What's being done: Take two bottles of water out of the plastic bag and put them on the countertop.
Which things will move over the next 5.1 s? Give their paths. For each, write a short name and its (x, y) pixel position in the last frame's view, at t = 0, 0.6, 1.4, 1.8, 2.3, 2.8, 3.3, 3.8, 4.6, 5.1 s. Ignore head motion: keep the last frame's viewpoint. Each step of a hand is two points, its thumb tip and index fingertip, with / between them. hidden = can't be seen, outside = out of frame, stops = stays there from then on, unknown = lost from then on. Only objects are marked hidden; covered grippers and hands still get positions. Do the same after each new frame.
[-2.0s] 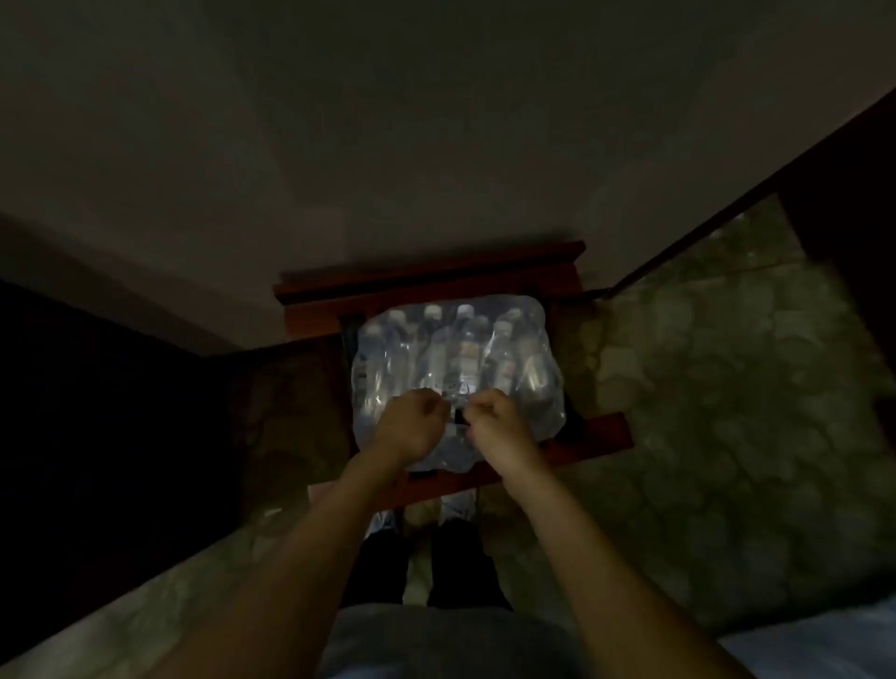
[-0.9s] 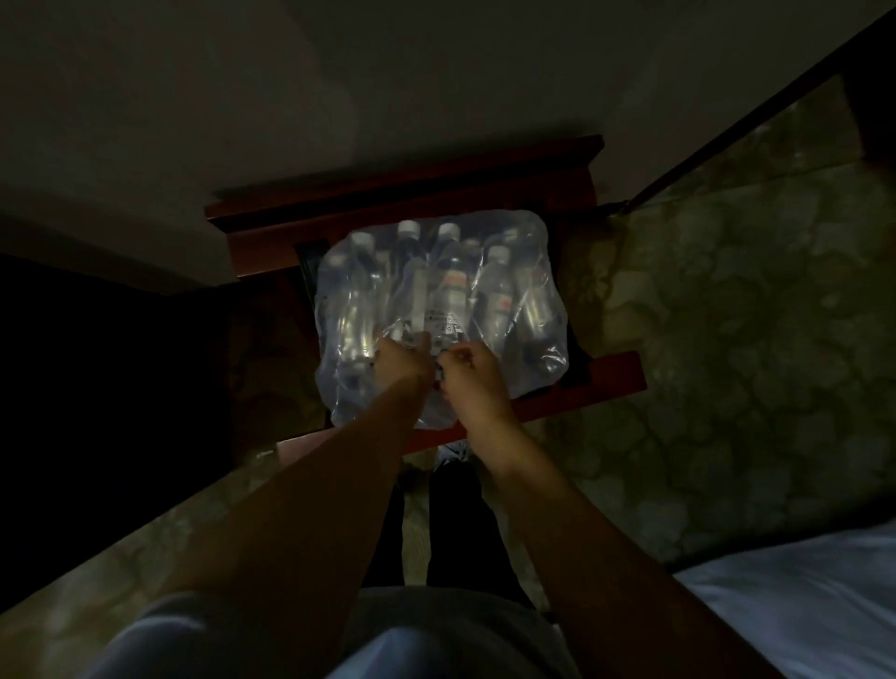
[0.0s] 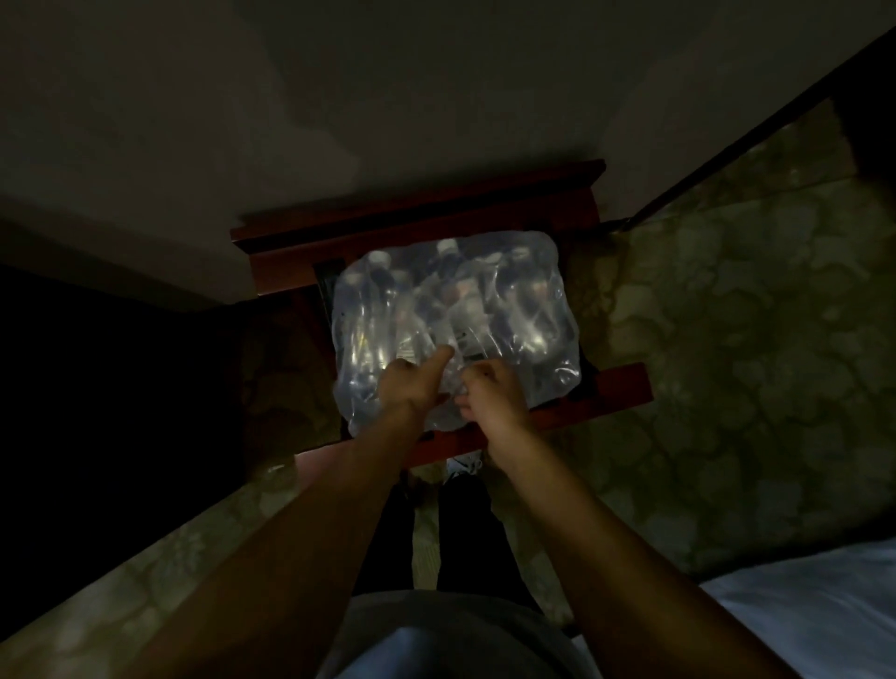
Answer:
clear water bottle with white cap: (441, 367) (438, 383) (357, 404) (369, 398) (369, 346) (279, 270) hidden hidden hidden hidden
clear water bottle with white cap: hidden hidden hidden (454, 327) (447, 343) (401, 278) hidden hidden hidden hidden
left hand: (446, 345)/(428, 370) (437, 393)/(434, 404) (371, 409)/(360, 412) (380, 396)/(378, 398) (374, 330)/(373, 351) (293, 251)/(327, 284) unknown
right hand: (465, 364)/(458, 369) (438, 339)/(442, 353) (438, 339)/(478, 328) (433, 330)/(456, 342) (432, 304)/(439, 331) (385, 261)/(401, 270) unknown

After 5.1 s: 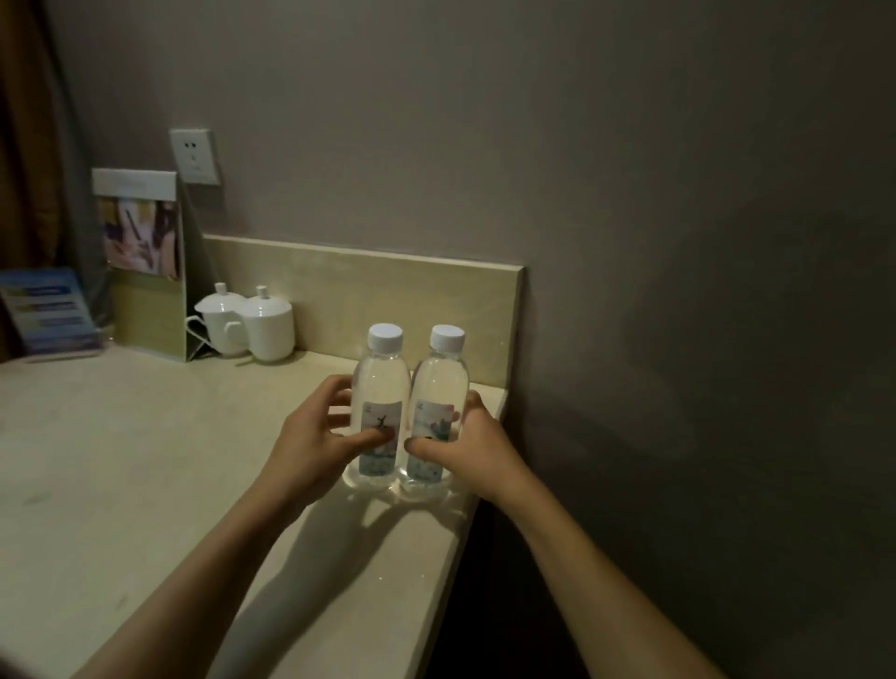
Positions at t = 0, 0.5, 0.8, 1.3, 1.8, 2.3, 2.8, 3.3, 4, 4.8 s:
clear water bottle with white cap: (378, 409) (278, 364) (270, 347) (277, 340) (281, 323) (272, 314) (275, 309) (279, 304) (279, 303) (288, 306)
clear water bottle with white cap: (435, 412) (328, 369) (307, 352) (312, 345) (310, 329) (314, 321) (316, 317) (317, 312) stops
left hand: (388, 429)/(371, 379) (309, 384)/(307, 341) (306, 367)/(305, 331) (312, 378)/(306, 353) (306, 355)/(293, 341) (301, 344)/(281, 335) (304, 344)/(287, 337) (304, 339)/(289, 336) (307, 341)/(289, 333) (309, 347)/(300, 353)
right hand: (404, 445)/(435, 400) (326, 399)/(364, 363) (314, 378)/(350, 351) (315, 378)/(349, 356) (311, 360)/(345, 348) (315, 360)/(350, 351) (320, 356)/(352, 350) (321, 353)/(350, 344) stops

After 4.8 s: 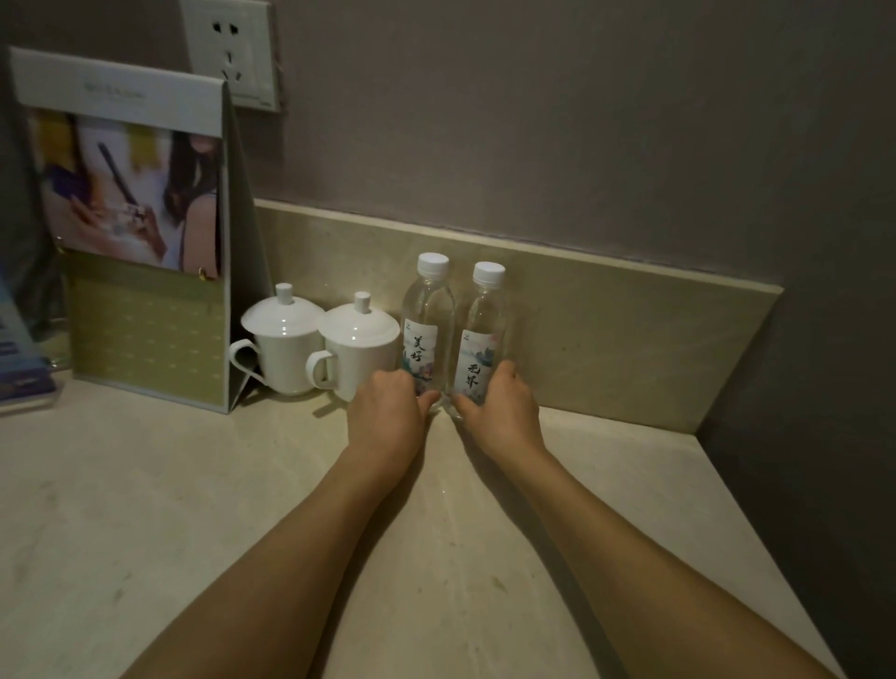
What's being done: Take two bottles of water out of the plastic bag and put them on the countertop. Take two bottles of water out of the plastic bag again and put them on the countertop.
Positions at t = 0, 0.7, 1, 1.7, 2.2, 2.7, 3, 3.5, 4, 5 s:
left hand: (434, 386)/(409, 390) (438, 386)/(409, 392) (439, 388)/(409, 389) (614, 397)/(587, 434) outside outside outside outside outside outside
right hand: (453, 391)/(491, 376) (455, 391)/(489, 376) (455, 390)/(493, 376) (640, 395)/(641, 392) outside outside outside outside outside outside

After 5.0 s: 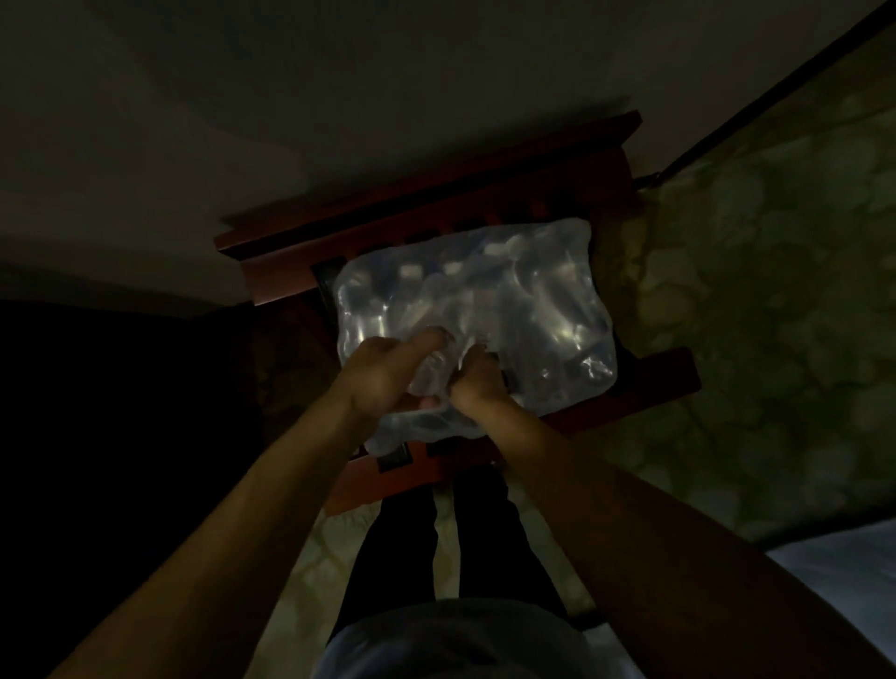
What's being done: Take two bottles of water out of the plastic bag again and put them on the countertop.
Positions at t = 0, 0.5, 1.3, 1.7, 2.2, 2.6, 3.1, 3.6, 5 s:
clear water bottle with white cap: (427, 367) (383, 380) (351, 358) (214, 282) hidden hidden hidden hidden hidden
clear water bottle with white cap: hidden hidden (475, 377) (451, 320) hidden hidden hidden hidden hidden
left hand: (442, 337)/(444, 365) (381, 364)/(390, 381) (325, 306)/(359, 353) (113, 234)/(262, 288) unknown
right hand: (446, 366)/(457, 360) (437, 364)/(492, 354) (456, 343)/(482, 356) (432, 285)/(474, 309) unknown

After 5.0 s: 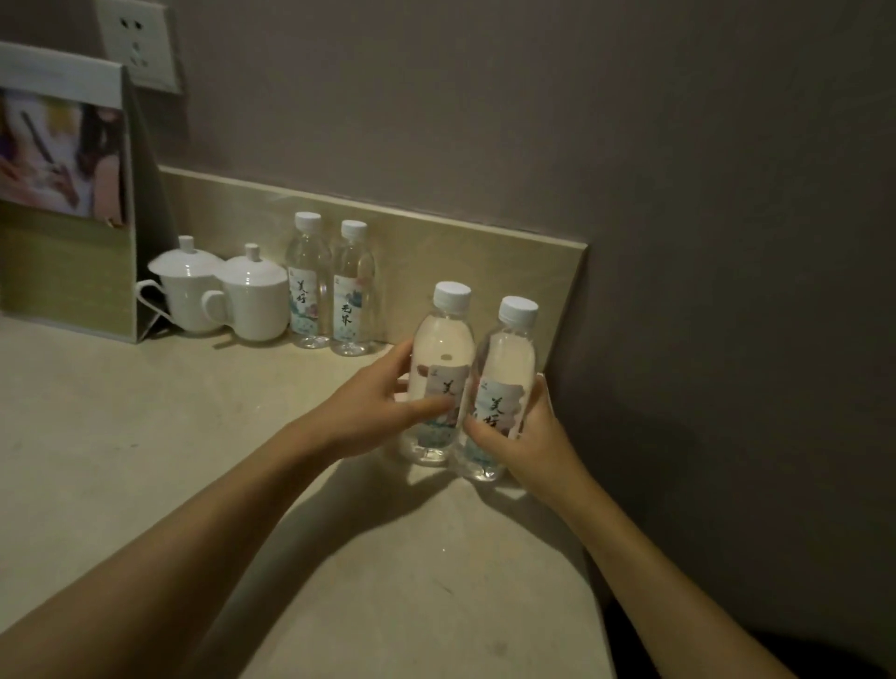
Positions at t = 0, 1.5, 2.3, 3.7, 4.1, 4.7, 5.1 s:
clear water bottle with white cap: (440, 375) (407, 325) (395, 305) (393, 298) (391, 310) (391, 310) hidden
clear water bottle with white cap: (500, 391) (451, 330) (436, 310) (436, 304) (435, 305) (435, 305) hidden
left hand: (459, 404)/(448, 339) (410, 367)/(385, 347) (394, 346)/(370, 324) (404, 338)/(375, 325) (500, 342)/(485, 355) (804, 453)/(766, 451) outside
right hand: (462, 427)/(494, 377) (420, 372)/(458, 355) (410, 347)/(445, 339) (413, 344)/(449, 337) (501, 354)/(521, 344) (841, 487)/(849, 483) outside

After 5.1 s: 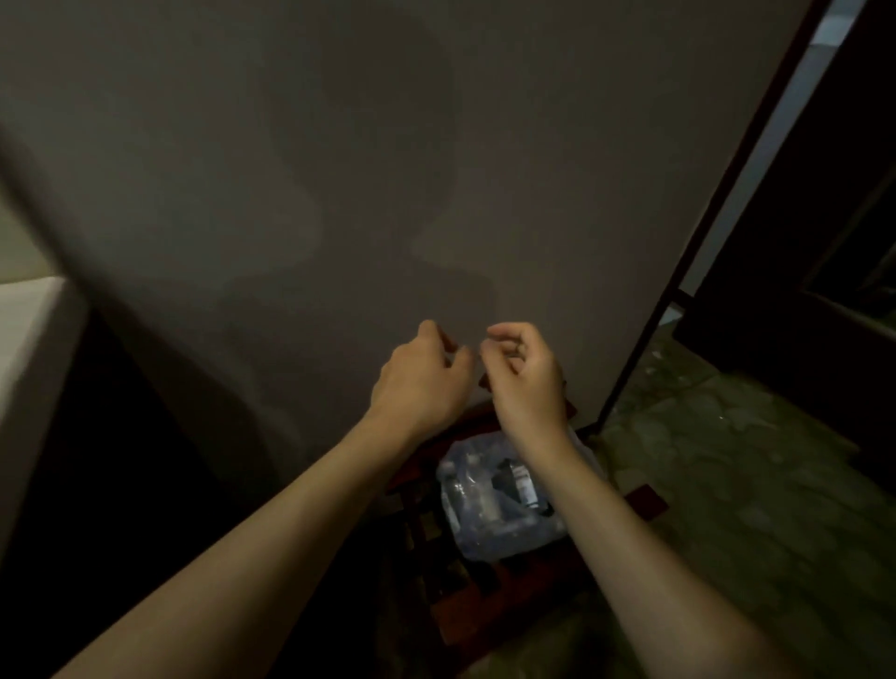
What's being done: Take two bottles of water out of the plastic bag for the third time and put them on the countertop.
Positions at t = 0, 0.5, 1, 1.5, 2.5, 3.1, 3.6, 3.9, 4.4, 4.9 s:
clear water bottle with white cap: hidden hidden hidden hidden (519, 507) (515, 474) (490, 465) (492, 472) (490, 461) (499, 413)
clear water bottle with white cap: hidden hidden hidden hidden hidden hidden hidden (521, 487) (523, 472) (534, 393)
left hand: (474, 340)/(456, 352) (532, 370)/(524, 381) (504, 412)/(509, 433) (513, 480)/(516, 488) (518, 497)/(501, 493) (528, 490)/(505, 481) (502, 462)/(496, 462) (504, 470)/(497, 469) (500, 451)/(496, 461) (507, 396)/(508, 412)
right hand: (484, 338)/(485, 332) (542, 366)/(547, 356) (549, 408)/(545, 405) (530, 493)/(530, 499) (534, 511)/(529, 506) (514, 440)/(534, 454) (511, 498)/(522, 505) (504, 500)/(519, 515) (516, 464)/(520, 482) (525, 374)/(538, 398)

